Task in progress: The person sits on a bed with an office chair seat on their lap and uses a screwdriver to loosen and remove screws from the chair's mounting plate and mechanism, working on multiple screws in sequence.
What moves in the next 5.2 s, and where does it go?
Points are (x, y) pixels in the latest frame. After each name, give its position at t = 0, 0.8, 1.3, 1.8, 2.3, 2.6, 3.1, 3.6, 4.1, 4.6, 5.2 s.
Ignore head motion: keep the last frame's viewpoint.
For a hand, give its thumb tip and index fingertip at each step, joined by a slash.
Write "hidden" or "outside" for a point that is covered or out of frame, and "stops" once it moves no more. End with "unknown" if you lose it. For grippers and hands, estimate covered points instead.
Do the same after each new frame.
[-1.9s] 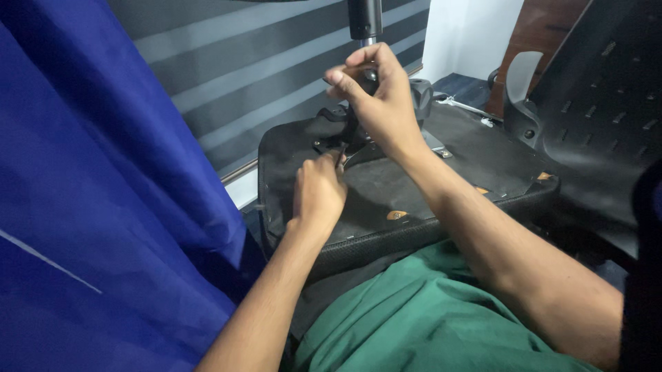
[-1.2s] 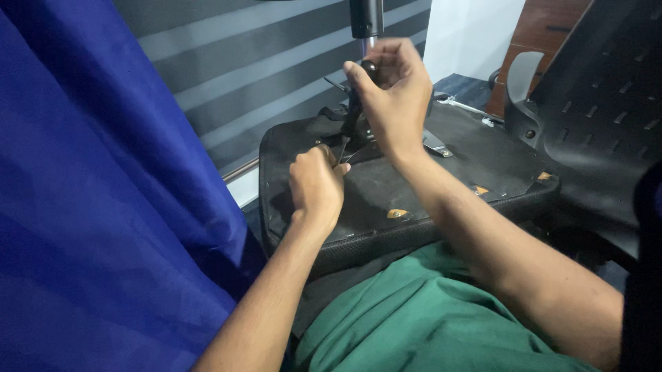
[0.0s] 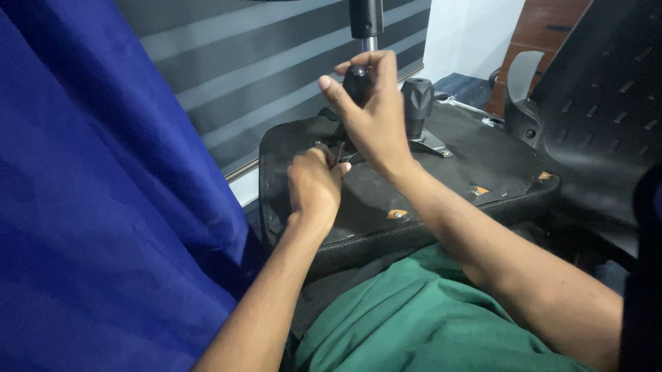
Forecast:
left hand: (350, 165)/(337, 167) (340, 158)/(337, 157) (340, 157)/(338, 155) (347, 162)/(332, 166) (341, 167)/(335, 168) (342, 159)/(345, 150) (351, 169)/(336, 171) (349, 166)/(331, 172) (347, 165)/(336, 165) (339, 159)/(338, 157) (346, 163)/(331, 164)
right hand: (323, 81)/(354, 66) (332, 74)/(343, 50) (339, 69)/(339, 50) (324, 78)/(334, 60) (324, 76)/(348, 62) (329, 74)/(356, 61) (335, 74)/(355, 68) (335, 78)/(346, 50) (327, 76)/(337, 56) (344, 73)/(343, 43) (334, 69)/(345, 57)

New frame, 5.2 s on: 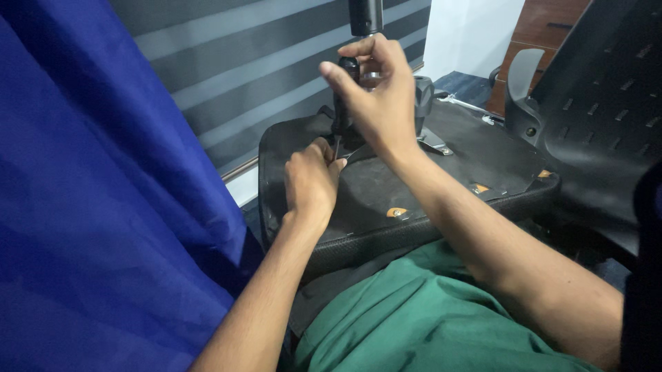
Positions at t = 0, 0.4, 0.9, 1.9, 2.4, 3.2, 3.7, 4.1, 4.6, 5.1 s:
left hand: (344, 160)/(330, 161) (336, 159)/(334, 159) (342, 158)/(336, 155) (344, 160)/(335, 163) (340, 160)/(337, 161) (338, 160)/(335, 157) (330, 163)/(342, 155) (334, 161)/(340, 154) (335, 161)/(339, 155) (338, 170)/(332, 163)
right hand: (332, 65)/(343, 53) (332, 75)/(336, 52) (331, 68)/(332, 44) (341, 61)/(342, 41) (340, 68)/(329, 38) (340, 73)/(329, 41) (313, 91)/(313, 60) (326, 81)/(322, 44) (319, 76)/(347, 55) (314, 83)/(344, 56)

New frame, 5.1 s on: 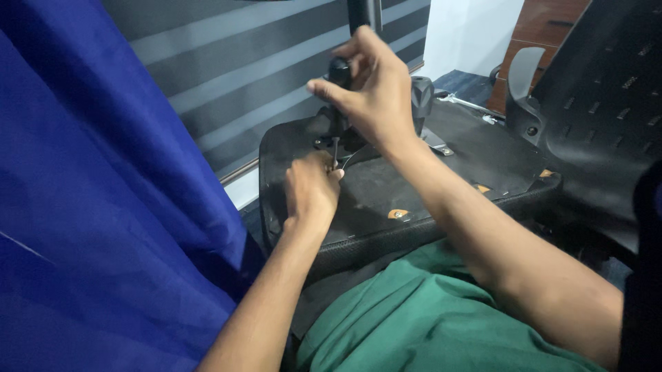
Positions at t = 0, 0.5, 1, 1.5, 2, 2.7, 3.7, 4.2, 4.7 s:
right hand: (313, 88)/(342, 61) (315, 96)/(323, 60) (311, 80)/(329, 51) (321, 67)/(333, 54) (340, 69)/(329, 46) (337, 72)/(342, 58) (327, 80)/(324, 52) (313, 92)/(325, 63) (308, 107)/(322, 74)

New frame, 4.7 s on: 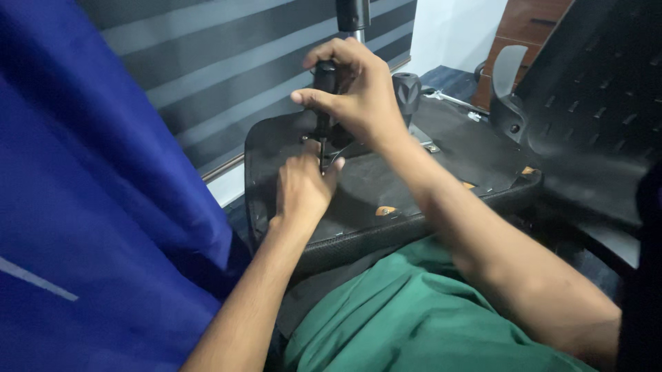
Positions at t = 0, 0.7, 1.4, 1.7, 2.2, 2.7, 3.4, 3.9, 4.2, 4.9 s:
left hand: (337, 163)/(319, 152) (323, 164)/(327, 154) (320, 169)/(324, 153) (326, 160)/(323, 159) (326, 163)/(323, 161) (327, 163)/(323, 158) (321, 166)/(327, 155) (320, 170)/(325, 155) (327, 160)/(325, 156) (326, 160)/(327, 155)
right hand: (296, 99)/(311, 65) (315, 85)/(332, 66) (301, 87)/(299, 50) (305, 90)/(314, 63) (304, 103)/(326, 82) (311, 101)/(322, 68) (302, 81)/(296, 50) (302, 93)/(305, 48) (307, 87)/(342, 69) (303, 83)/(329, 58)

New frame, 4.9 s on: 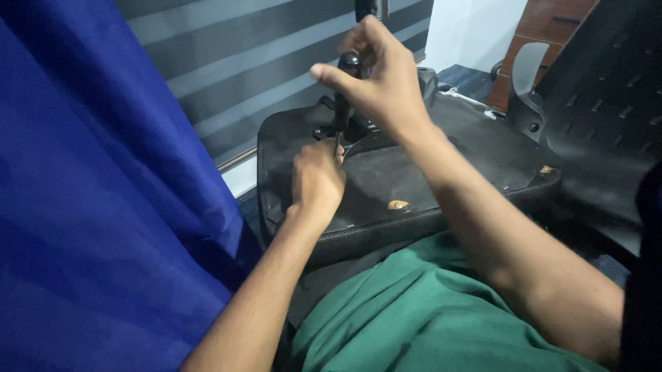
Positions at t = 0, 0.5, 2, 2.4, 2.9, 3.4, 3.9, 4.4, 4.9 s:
right hand: (318, 74)/(345, 48) (322, 80)/(362, 71) (323, 71)/(347, 53) (333, 80)/(319, 52) (332, 87)/(318, 39) (338, 76)/(325, 46) (330, 83)/(322, 56) (340, 84)/(330, 47) (325, 82)/(327, 49)

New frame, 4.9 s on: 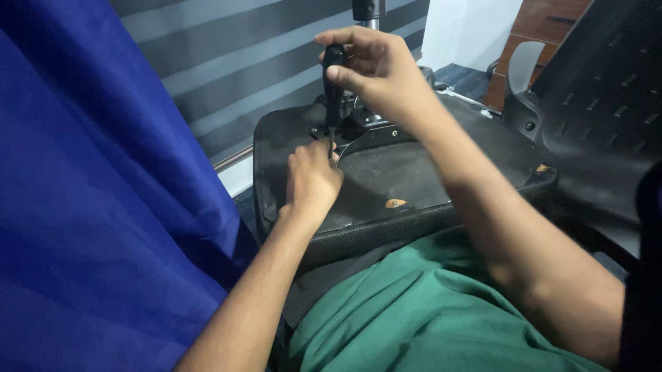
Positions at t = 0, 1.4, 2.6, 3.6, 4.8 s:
left hand: (333, 153)/(328, 142) (336, 150)/(333, 155) stops
right hand: (324, 79)/(326, 46) (324, 81)/(319, 51) (330, 92)/(328, 45) (324, 71)/(351, 43) (332, 70)/(336, 36)

